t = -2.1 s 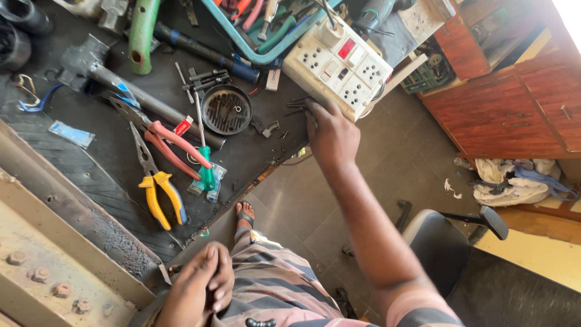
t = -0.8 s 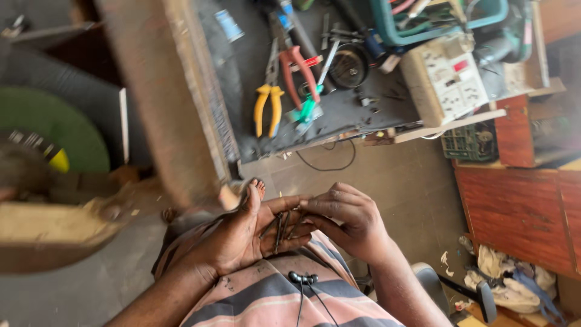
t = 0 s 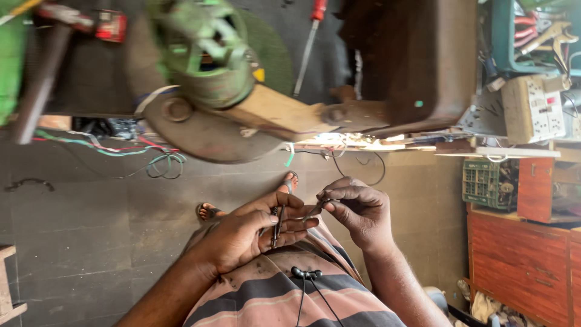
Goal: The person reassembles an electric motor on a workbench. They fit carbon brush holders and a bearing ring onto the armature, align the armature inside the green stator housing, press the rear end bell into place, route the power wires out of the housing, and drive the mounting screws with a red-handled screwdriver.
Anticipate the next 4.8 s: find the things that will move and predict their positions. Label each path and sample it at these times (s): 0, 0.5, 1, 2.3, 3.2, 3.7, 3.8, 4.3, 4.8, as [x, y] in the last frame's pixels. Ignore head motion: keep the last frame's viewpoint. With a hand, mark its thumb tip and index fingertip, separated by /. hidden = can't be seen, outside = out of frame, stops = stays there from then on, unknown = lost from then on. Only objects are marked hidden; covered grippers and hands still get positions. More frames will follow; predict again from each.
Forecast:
bunch of long dark screws: [276, 227] [182, 251] [198, 168] [193, 150] [145, 76] hidden hidden hidden [32, 14]
long dark screw: [315, 209] [247, 191] hidden [249, 38] hidden hidden hidden hidden hidden
left hand: [277, 215]/[303, 206] [178, 226]/[217, 229] [188, 158]/[208, 182] [189, 132]/[197, 126] [153, 78]/[139, 67] [155, 71]/[147, 66] [154, 64]/[149, 53] [145, 68]/[151, 34] [20, 16]/outside
right hand: [328, 205]/[329, 196] [264, 191]/[268, 181] [263, 116]/[265, 105] [254, 47]/[254, 26] [263, 58]/[252, 45] [286, 88]/[275, 69] [285, 102]/[268, 92] [267, 126]/[270, 115] [227, 111]/[239, 99]

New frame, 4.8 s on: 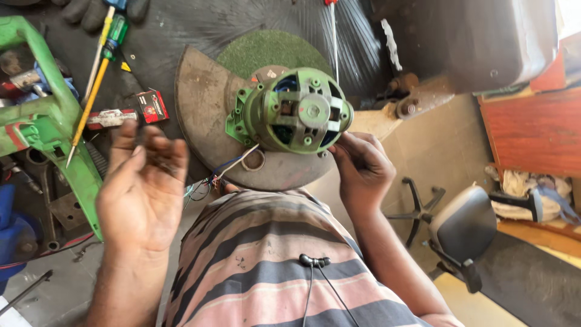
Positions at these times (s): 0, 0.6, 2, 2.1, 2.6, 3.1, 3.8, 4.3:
bunch of long dark screws: [143, 145] [194, 174] hidden hidden hidden hidden hidden hidden
left hand: [138, 153]/[131, 131] [201, 180]/[208, 155] [229, 83]/[235, 77] [237, 76]/[243, 67] [230, 63]/[238, 58] [238, 82]/[254, 76] [352, 151]/[341, 71] [384, 60]/[328, 75]
right hand: [333, 147]/[341, 133] [322, 153]/[327, 146] [316, 152]/[342, 128] [317, 154]/[344, 130] [320, 147]/[334, 129] [308, 147]/[333, 118] [350, 144]/[358, 113] [357, 143]/[357, 115]

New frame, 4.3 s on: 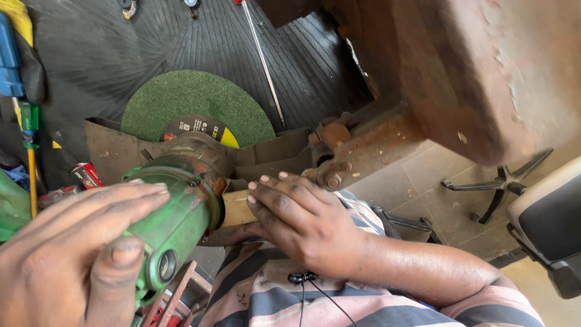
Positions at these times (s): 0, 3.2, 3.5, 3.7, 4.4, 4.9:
left hand: [133, 235]/[150, 197] [198, 231]/[55, 131] [201, 232]/[35, 112] [202, 229]/[71, 111] outside [53, 286]/[66, 269]

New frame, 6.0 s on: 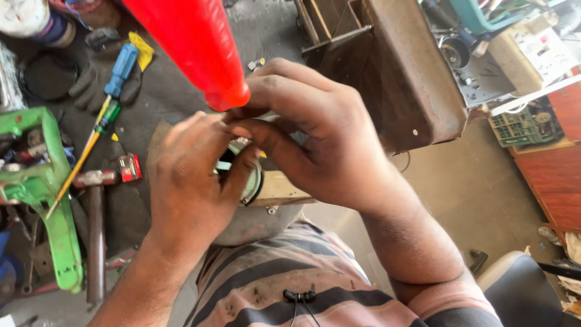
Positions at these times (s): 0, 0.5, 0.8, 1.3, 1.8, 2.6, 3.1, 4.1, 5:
red-handled screwdriver: [200, 50] [227, 73] [242, 69] [243, 87] [242, 91] [252, 89] [229, 85] [257, 100] [230, 108]
left hand: [254, 148]/[241, 137] [256, 141]/[243, 142] [259, 138]/[246, 140] [259, 145]/[248, 138] [280, 176]/[213, 64] [261, 117]/[241, 41] [308, 101]/[277, 24] [232, 57]/[284, 65] [204, 56]/[254, 71]
right hand: [240, 123]/[229, 97] [256, 124]/[245, 107] [257, 123]/[246, 107] [258, 135]/[245, 119] [240, 146]/[248, 111] [253, 145]/[249, 113] [251, 150]/[249, 120] [251, 143]/[252, 125] [260, 141]/[251, 134]

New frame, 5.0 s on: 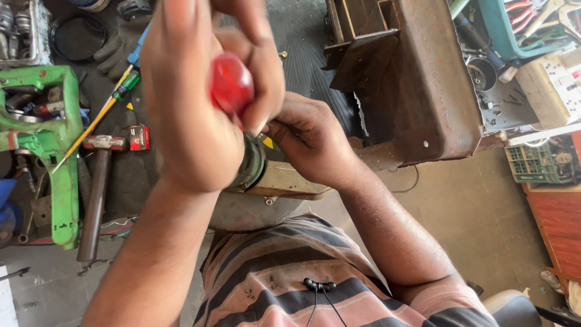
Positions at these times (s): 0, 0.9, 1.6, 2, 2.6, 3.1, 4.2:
red-handled screwdriver: [232, 85] [249, 78] [197, 42] [219, 52] [217, 53] hidden hidden
left hand: [198, 13]/[253, 44] outside/[258, 7] [248, 8]/[239, 1] [277, 41]/[268, 23] [295, 73]/[278, 32] [285, 107]/[282, 56] outside
right hand: [259, 126]/[251, 117] [251, 131]/[258, 104] [267, 144]/[261, 131] [269, 145]/[268, 134] [243, 194]/[259, 144] [269, 183]/[286, 149] [172, 179]/[196, 146]

